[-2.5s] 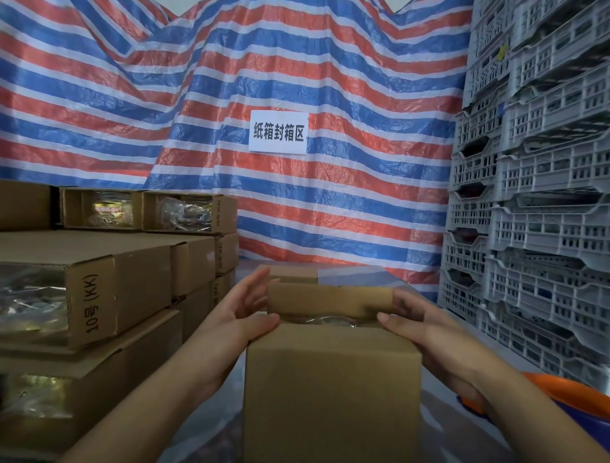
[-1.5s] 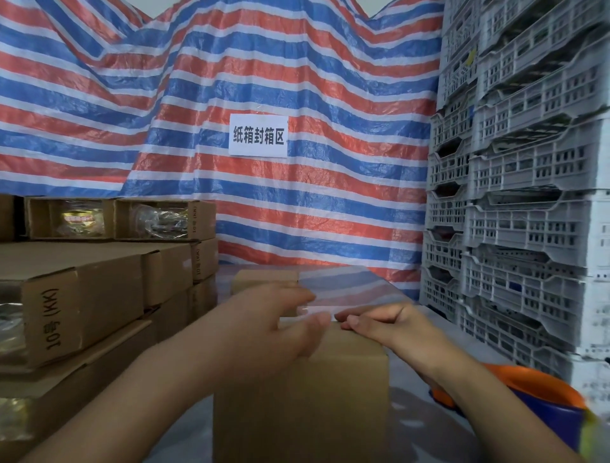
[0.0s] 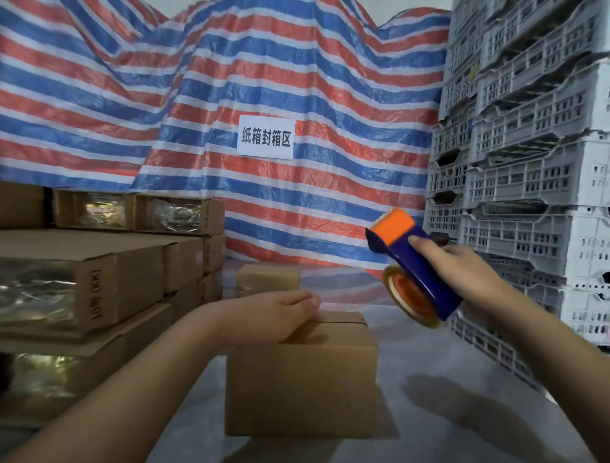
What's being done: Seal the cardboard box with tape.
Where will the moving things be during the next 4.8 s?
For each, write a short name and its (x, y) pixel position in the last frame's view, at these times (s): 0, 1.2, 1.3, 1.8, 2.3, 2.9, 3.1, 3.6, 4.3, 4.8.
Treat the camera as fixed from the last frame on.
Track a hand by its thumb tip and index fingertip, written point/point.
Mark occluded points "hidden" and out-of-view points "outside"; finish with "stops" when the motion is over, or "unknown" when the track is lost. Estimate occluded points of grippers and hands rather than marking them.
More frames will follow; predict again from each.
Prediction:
blue and orange tape dispenser: (414, 269) (313, 268) (313, 267) (331, 278) (314, 288) (304, 291) (304, 292) (307, 291) (307, 290) (314, 284)
left hand: (321, 298)/(332, 306) (275, 255)/(279, 254) (270, 265)/(275, 264) (249, 276)/(256, 268) (227, 295)/(230, 310) (225, 320)/(227, 331) (238, 326)/(243, 340) (240, 310)/(250, 341) (277, 322)/(273, 291) (267, 323)/(271, 301)
right hand: (405, 238)/(415, 274) (299, 221)/(305, 249) (298, 222)/(304, 250) (298, 242)/(310, 266) (271, 254)/(296, 275) (258, 270)/(287, 282) (256, 273)/(285, 282) (258, 273)/(283, 280) (259, 272)/(284, 280) (268, 264)/(296, 278)

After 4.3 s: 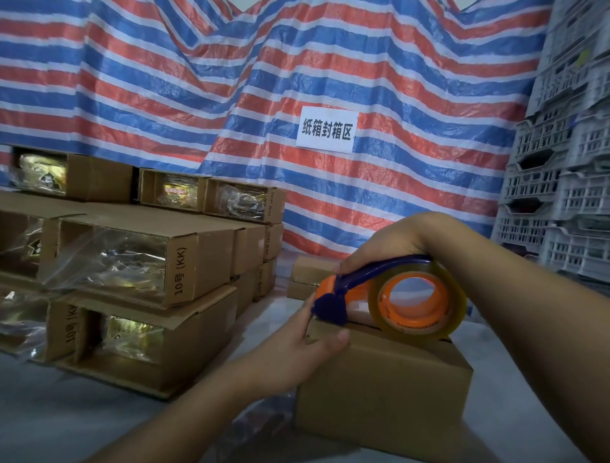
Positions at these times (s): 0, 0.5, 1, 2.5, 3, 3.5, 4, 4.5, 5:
small brown cardboard box: (383, 389) (380, 386) (378, 383) (377, 388) (372, 387) (369, 386) (369, 386) (375, 380) (381, 357)
blue and orange tape dispenser: (396, 297) (404, 292) (508, 340) (577, 394) (583, 380) (539, 423) (591, 451) stops
left hand: (359, 326)/(355, 292) (346, 326)/(344, 301) (337, 323)/(327, 293) (499, 393)/(478, 328) (483, 381)/(473, 332) (483, 386)/(472, 337) (473, 390)/(459, 327) (350, 312)/(339, 277) (341, 295)/(339, 307)
right hand: (334, 269)/(357, 281) (344, 262)/(370, 279) (445, 289)/(475, 325) (497, 328)/(520, 368) (485, 338)/(515, 342) (492, 399)/(558, 423) (444, 325)/(419, 328) (451, 334)/(439, 332) (419, 331)/(418, 324)

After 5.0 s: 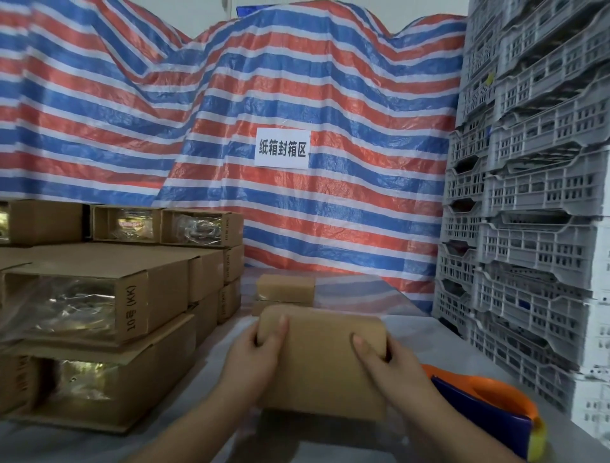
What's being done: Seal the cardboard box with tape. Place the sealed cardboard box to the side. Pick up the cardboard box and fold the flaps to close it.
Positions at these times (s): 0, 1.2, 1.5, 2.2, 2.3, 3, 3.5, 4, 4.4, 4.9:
small brown cardboard box: (322, 361) (347, 302) (341, 300) (334, 293) stops
small brown cardboard box: (36, 222) (36, 222) (36, 222) (36, 222) (36, 222) (36, 222) (34, 224) (34, 214) (56, 201) (196, 203)
left hand: (282, 311)/(284, 322) (341, 295)/(334, 288) (331, 293)/(326, 281) (328, 280)/(320, 300) (316, 302)/(294, 333) (103, 213)/(96, 247) (35, 184)/(7, 197) (33, 191)/(26, 200) (67, 129)/(75, 142) (94, 22)/(115, 66)
right hand: (350, 333)/(354, 328) (362, 282)/(361, 289) (362, 277)/(368, 287) (333, 265)/(338, 285) (328, 282)/(329, 307) (220, 261)/(221, 288) (137, 190)/(142, 206) (127, 196)/(130, 207) (52, 212)/(96, 140) (192, 199)/(226, 150)

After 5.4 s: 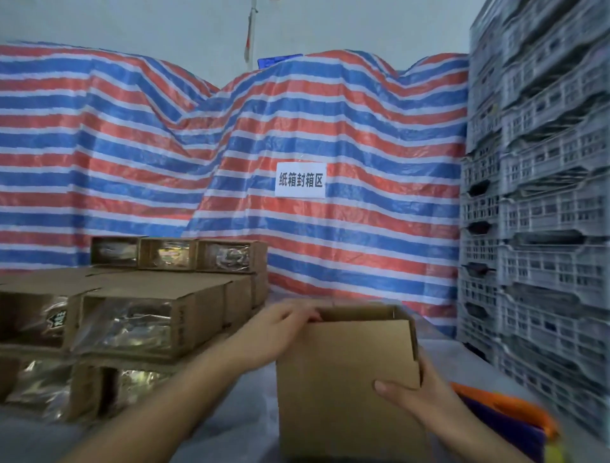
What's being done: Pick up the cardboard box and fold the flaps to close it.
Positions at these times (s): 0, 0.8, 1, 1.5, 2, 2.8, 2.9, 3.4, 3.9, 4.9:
small brown cardboard box: (351, 382) (356, 410) (356, 410) (355, 405) (358, 407) (337, 374) (340, 372) (340, 381) (340, 381) (342, 386)
left hand: (311, 304)/(323, 327) (370, 325)/(370, 328) (352, 313)/(354, 329) (315, 339)/(321, 320) (300, 334)/(317, 331) (292, 323)/(301, 323) (297, 331)/(300, 320) (296, 328)/(298, 323) (305, 324)/(299, 312) (302, 328)/(306, 324)
right hand: (372, 391)/(382, 327) (348, 314)/(328, 323) (344, 317)/(324, 312) (423, 332)/(414, 330) (412, 366)/(415, 324) (378, 333)/(379, 313) (381, 333)/(381, 312) (380, 346)/(384, 313) (374, 358)/(379, 317) (378, 329)/(365, 330)

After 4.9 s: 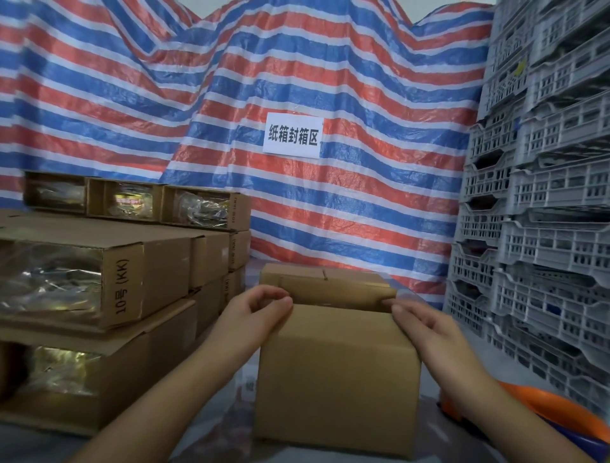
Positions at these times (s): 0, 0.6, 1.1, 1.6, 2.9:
blue and orange tape dispenser: (543, 420) (543, 420) (543, 420) (543, 420) (528, 437)
small brown cardboard box: (338, 372) (338, 378) (338, 383) stops
left hand: (290, 297)/(296, 291) (296, 320)/(281, 267) (288, 310)/(294, 311) (379, 308)/(371, 272) (376, 352)/(358, 312)
right hand: (391, 302)/(373, 303) (379, 334)/(384, 274) (388, 327)/(375, 317) (386, 324)/(372, 320) (452, 357)/(480, 379)

